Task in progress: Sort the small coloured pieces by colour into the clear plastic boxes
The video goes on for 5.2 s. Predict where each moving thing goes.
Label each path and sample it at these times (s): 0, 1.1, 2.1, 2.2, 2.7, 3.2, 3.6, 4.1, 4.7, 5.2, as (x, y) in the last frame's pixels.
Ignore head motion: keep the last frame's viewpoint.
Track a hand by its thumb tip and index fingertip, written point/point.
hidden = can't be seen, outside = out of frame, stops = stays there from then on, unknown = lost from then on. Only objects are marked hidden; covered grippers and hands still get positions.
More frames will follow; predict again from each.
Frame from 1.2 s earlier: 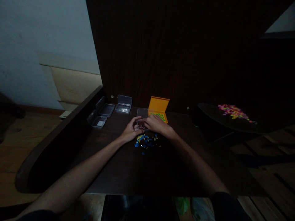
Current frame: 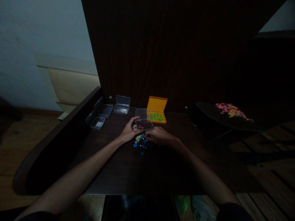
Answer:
right hand: (148, 138)/(147, 139) (151, 122)/(150, 122) (148, 123)/(146, 123) (149, 123)/(146, 123) (149, 124)/(145, 123) (148, 123)/(144, 123) (148, 124)/(144, 124) (148, 123)/(145, 123) (151, 124)/(145, 123) (148, 137)/(145, 138)

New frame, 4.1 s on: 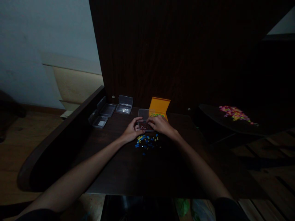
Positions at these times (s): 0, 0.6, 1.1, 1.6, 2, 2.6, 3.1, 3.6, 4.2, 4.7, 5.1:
right hand: (150, 124)/(146, 123) (153, 125)/(147, 123) (150, 137)/(147, 138) (146, 140)/(145, 141) (151, 130)/(149, 130) (153, 124)/(152, 124) (151, 124)/(150, 124) (151, 123)/(150, 124) (154, 122)/(150, 123) (154, 129)/(150, 130) (153, 140)/(150, 142)

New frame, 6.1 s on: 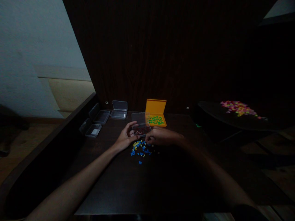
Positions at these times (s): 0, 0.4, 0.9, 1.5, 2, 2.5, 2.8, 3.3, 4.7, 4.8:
right hand: (149, 143)/(147, 144) (149, 128)/(149, 128) (147, 128)/(148, 128) (147, 128)/(147, 129) (149, 133)/(148, 134) (148, 149)/(146, 152) (148, 149)/(145, 150) (148, 149)/(146, 151) (148, 129)/(146, 128) (148, 129)/(146, 128)

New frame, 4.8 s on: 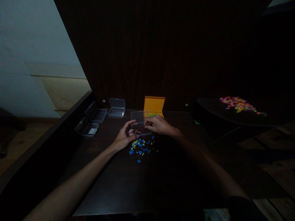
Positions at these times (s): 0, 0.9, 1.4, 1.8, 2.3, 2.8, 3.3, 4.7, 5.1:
right hand: (146, 127)/(144, 126) (148, 127)/(143, 127) (146, 127)/(143, 127) (147, 143)/(146, 145) (146, 152)/(142, 153) (148, 138)/(145, 138) (146, 132)/(143, 133) (152, 124)/(148, 124) (154, 135)/(152, 135)

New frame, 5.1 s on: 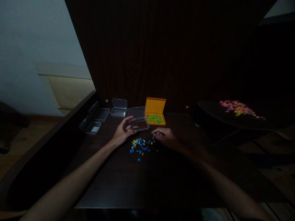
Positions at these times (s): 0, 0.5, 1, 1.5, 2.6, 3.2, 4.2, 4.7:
left hand: (137, 132)/(133, 118) (137, 132)/(133, 118) (137, 131)/(133, 118) (137, 131)/(133, 118) (137, 132)/(134, 119) (141, 136)/(138, 121) (141, 135)/(137, 120) (137, 131)/(132, 118)
right hand: (154, 134)/(152, 135) (146, 140)/(144, 140) (141, 141)/(137, 139) (138, 141)/(134, 141) (143, 143)/(141, 143) (149, 125)/(146, 125) (152, 125)/(146, 125) (154, 127)/(149, 127)

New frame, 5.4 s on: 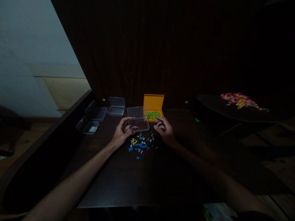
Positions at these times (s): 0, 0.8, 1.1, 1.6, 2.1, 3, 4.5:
clear plastic box with brown pieces: (137, 120) (142, 122) (140, 119) (132, 111) (134, 109) stops
left hand: (136, 132)/(132, 120) (141, 136)/(135, 124) (138, 131)/(135, 126) (133, 121)/(128, 119) (134, 118)/(131, 117) (117, 118)/(117, 111) (118, 118)/(118, 115)
right hand: (155, 126)/(155, 118) (149, 136)/(154, 117) (150, 133)/(156, 114) (153, 127)/(154, 119) (153, 128)/(152, 123) (155, 131)/(149, 132) (148, 139)/(145, 139)

